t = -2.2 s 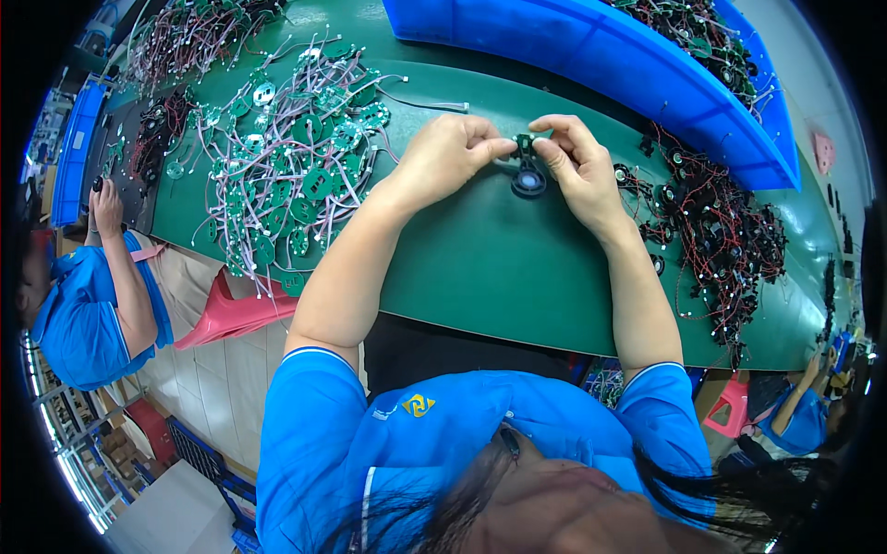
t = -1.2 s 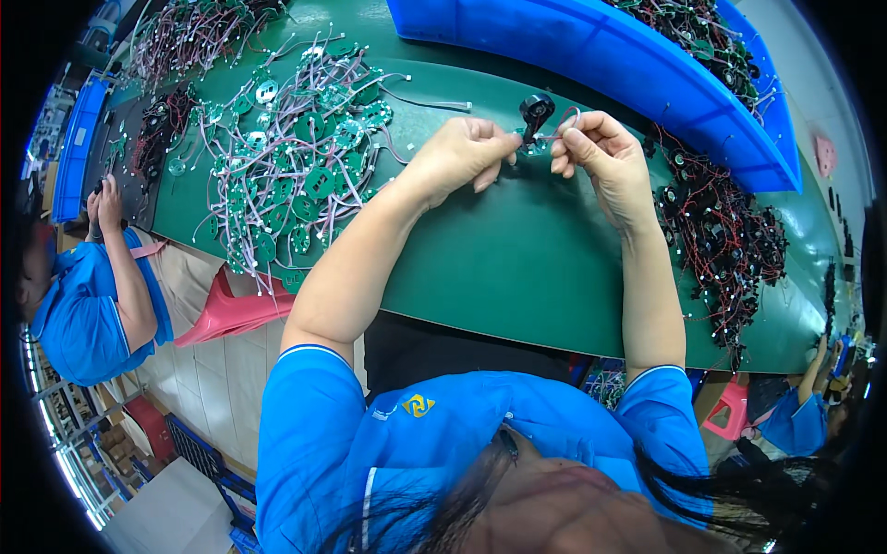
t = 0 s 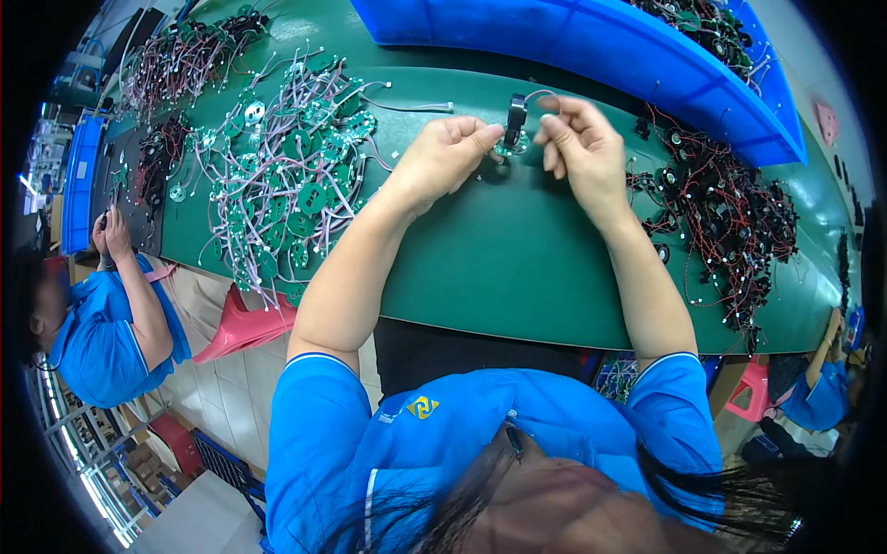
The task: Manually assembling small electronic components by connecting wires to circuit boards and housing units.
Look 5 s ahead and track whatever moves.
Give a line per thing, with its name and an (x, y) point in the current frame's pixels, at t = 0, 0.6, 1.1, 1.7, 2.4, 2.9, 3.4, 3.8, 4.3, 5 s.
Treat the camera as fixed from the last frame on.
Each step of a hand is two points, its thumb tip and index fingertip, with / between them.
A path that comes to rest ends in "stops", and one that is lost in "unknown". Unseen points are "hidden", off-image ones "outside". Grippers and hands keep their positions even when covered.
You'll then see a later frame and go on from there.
green circuit board with attached black speaker: (511, 132) (507, 142) (517, 148) (502, 119) (508, 123) (502, 124) (432, 97) (452, 65) hidden hidden
left hand: (496, 133)/(493, 156) (496, 147)/(490, 174) (500, 147)/(494, 175) (491, 127)/(501, 154) (497, 133)/(506, 160) (497, 139)/(508, 157) (414, 102)/(426, 109) (417, 76)/(432, 79) (306, 30)/(298, 37) (248, 107)/(241, 109)
right hand: (538, 130)/(539, 118) (559, 121)/(551, 130) (539, 143)/(536, 152) (521, 149)/(509, 137) (535, 134)/(521, 125) (522, 146)/(515, 125) (501, 190)/(487, 163) (505, 191)/(495, 170) (512, 197)/(503, 173) (534, 198)/(517, 189)

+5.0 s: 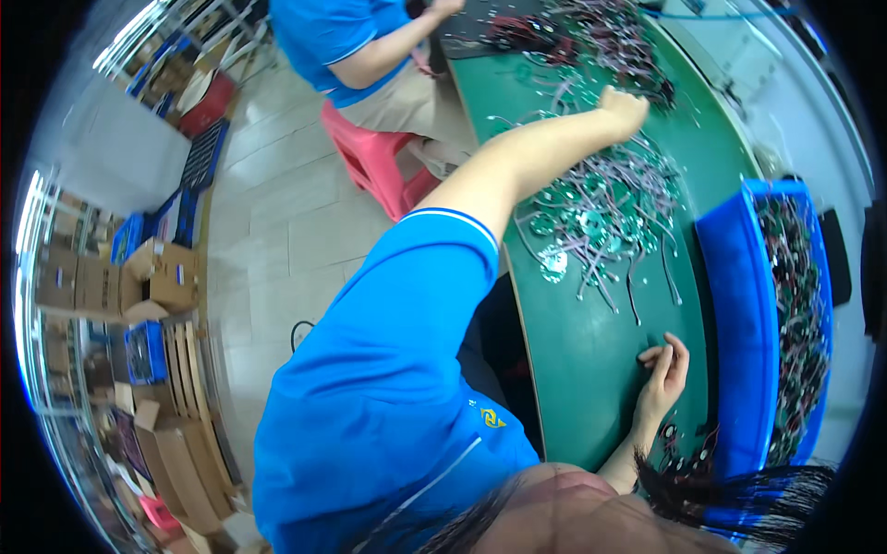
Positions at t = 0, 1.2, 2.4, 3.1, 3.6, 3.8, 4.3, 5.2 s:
round green circuit board with ribbon wires: hidden (701, 300) (705, 296) (692, 324) (689, 329) (687, 330) (685, 333) (702, 312)
black speaker with red and black wires: hidden hidden (777, 426) (753, 385) (746, 375) (747, 380) (739, 377) (704, 344)
left hand: (634, 112)/(629, 105) (699, 308)/(699, 298) (697, 314)/(700, 314) (688, 323)/(697, 318) (682, 330)/(691, 328) (678, 330)/(688, 328) (677, 332)/(688, 329) (695, 313)/(695, 318)
right hand: (669, 348)/(667, 335) (667, 336)/(664, 325) (764, 408)/(774, 407) (746, 372)/(752, 366) (741, 365)/(743, 361) (743, 367)/(745, 366) (734, 360)/(743, 364) (696, 332)/(705, 328)

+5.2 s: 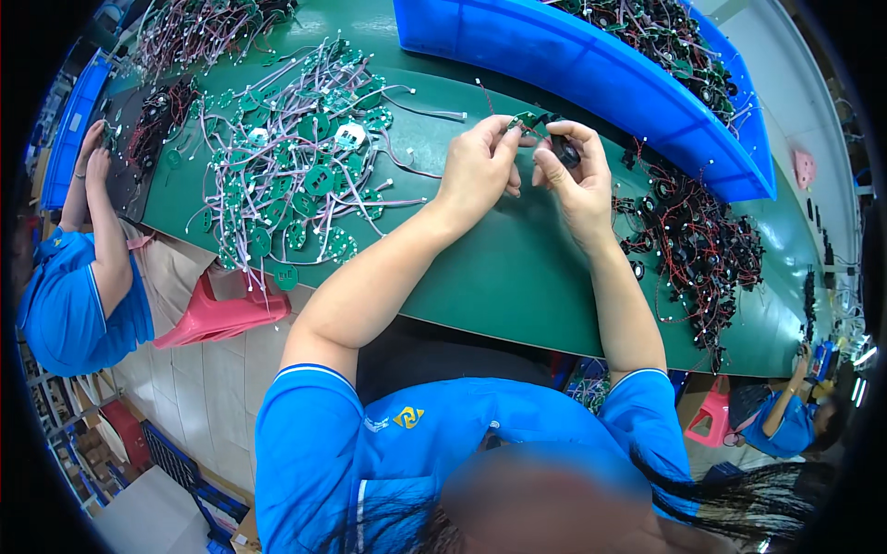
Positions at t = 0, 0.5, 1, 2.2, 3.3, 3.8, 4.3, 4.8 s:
round green circuit board with ribbon wires: (525, 123) (529, 134) (526, 135) (599, 190) (587, 184) (596, 194) (558, 172) (533, 146)
black speaker with red and black wires: (564, 150) (582, 155) (577, 160) hidden hidden hidden hidden (582, 160)
left hand: (520, 136)/(527, 135) (523, 148)/(531, 141) (517, 155)/(522, 137) (593, 211)/(584, 208) (584, 198)/(580, 204) (594, 212)/(587, 215) (551, 191)/(552, 186) (530, 166)/(543, 150)
right hand: (542, 152)/(547, 134) (567, 136)/(559, 139) (560, 138)/(555, 146) (617, 174)/(603, 181) (607, 170)/(595, 174) (621, 179)/(613, 182) (582, 161)/(576, 170) (565, 142)/(556, 148)

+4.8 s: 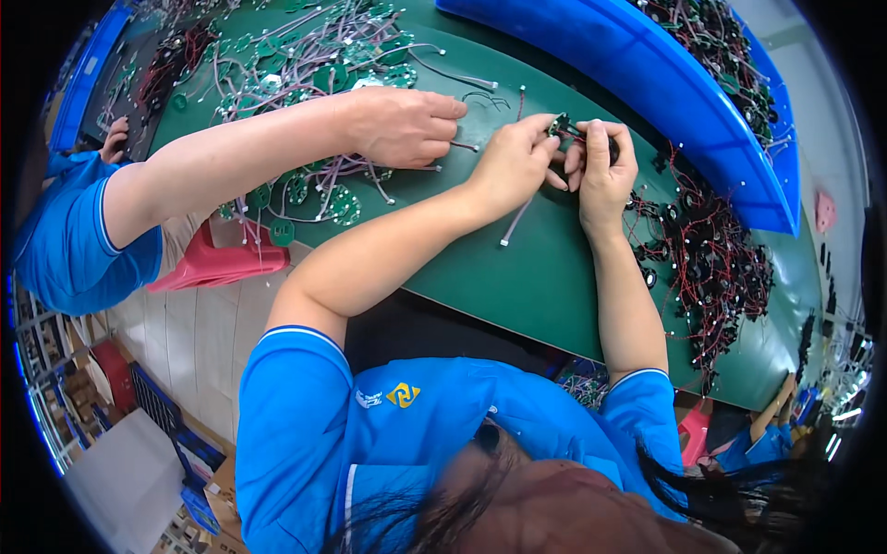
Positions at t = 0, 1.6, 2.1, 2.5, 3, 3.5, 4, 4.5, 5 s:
round green circuit board with ribbon wires: (560, 126) (558, 127) (554, 133) (552, 134) (578, 121) (592, 128) (554, 151) (532, 102) (559, 126)
black speaker with red and black wires: (610, 150) (607, 146) (596, 149) (593, 149) (618, 145) (629, 139) (582, 178) (556, 78) (571, 88)
left hand: (554, 146)/(570, 132) (549, 149)/(564, 132) (543, 157)/(552, 140) (546, 158)/(552, 146) (561, 143)/(548, 141) (554, 128)/(556, 97) (547, 159)/(537, 168) (527, 89)/(524, 101) (551, 113)/(548, 117)
right hand: (595, 127)/(584, 133) (588, 125)/(578, 134) (580, 126)/(576, 140) (576, 128)/(576, 137) (591, 142)/(588, 129) (596, 146)/(590, 143) (572, 150)/(564, 153) (589, 141)/(586, 144) (618, 115)/(604, 110)

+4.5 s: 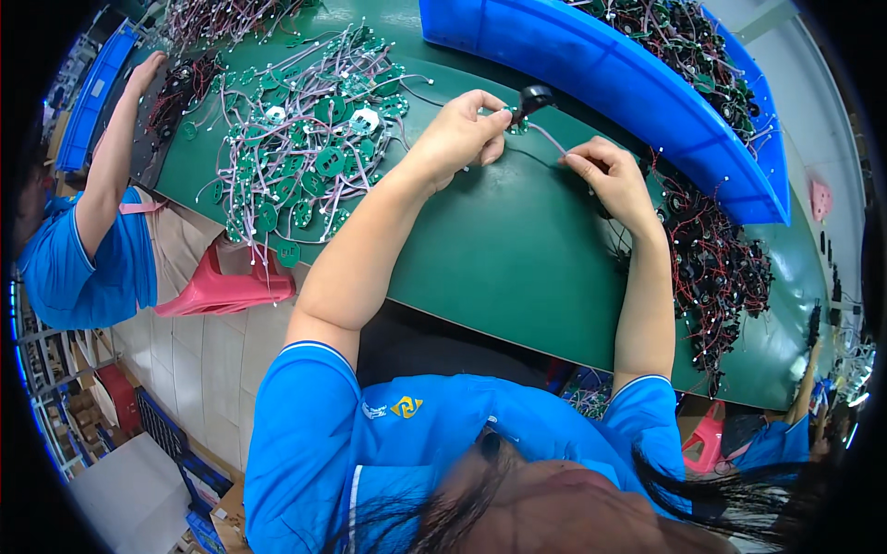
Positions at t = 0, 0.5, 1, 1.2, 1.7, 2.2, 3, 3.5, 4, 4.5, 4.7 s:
round green circuit board with ribbon wires: (516, 122) (541, 141) (541, 144) (537, 154) (537, 143) (513, 115) (538, 150) (541, 130) (553, 131) (489, 89) (547, 79)
black speaker with red and black wires: (536, 97) (550, 105) (551, 108) (554, 114) (546, 102) (521, 77) (557, 111) (528, 85) (532, 94) (534, 110) (569, 101)
left hand: (510, 110)/(508, 121) (533, 130)/(531, 134) (530, 134)/(530, 139) (528, 137)/(528, 141) (522, 133)/(528, 140) (500, 105)/(503, 111) (529, 135)/(528, 139) (520, 121)/(530, 129) (534, 133)/(542, 144) (465, 62)/(467, 64) (529, 53)/(530, 50)
right hand: (573, 154)/(570, 158) (595, 126)/(582, 122) (577, 138)/(571, 130) (559, 141)/(557, 134) (596, 134)/(587, 133) (570, 141)/(568, 138) (549, 149)/(552, 141) (545, 147)/(547, 142) (552, 149)/(554, 147) (514, 182)/(518, 177) (521, 183)/(523, 173)

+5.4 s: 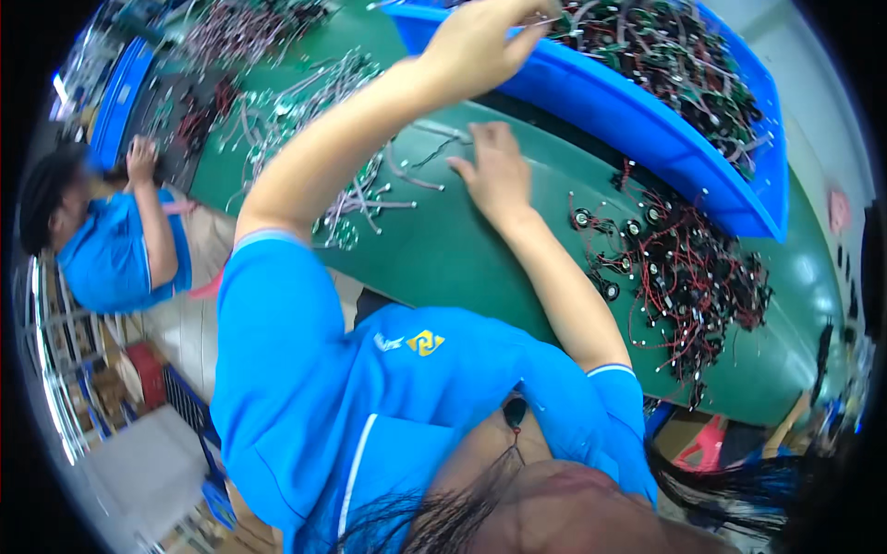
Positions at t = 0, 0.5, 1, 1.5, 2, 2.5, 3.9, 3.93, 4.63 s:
round green circuit board with ribbon wire: hidden (382, 125) (398, 8) (396, 108) (391, 118) (397, 161) (432, 187) (432, 192) (420, 243)
left hand: (548, 35)/(557, 15) (452, 196)/(469, 186) (448, 212)/(464, 207) (443, 223)/(456, 215) (404, 159)/(382, 128) (417, 166)/(417, 155) (443, 195)/(443, 186) (444, 200)/(443, 189) (429, 261)/(434, 231)
right hand: (463, 156)/(474, 132) (465, 146)/(468, 140) (502, 68)/(509, 57) (475, 85)/(467, 73) (472, 67)/(467, 64) (508, 123)/(501, 118) outside outside (423, 257)/(421, 226)

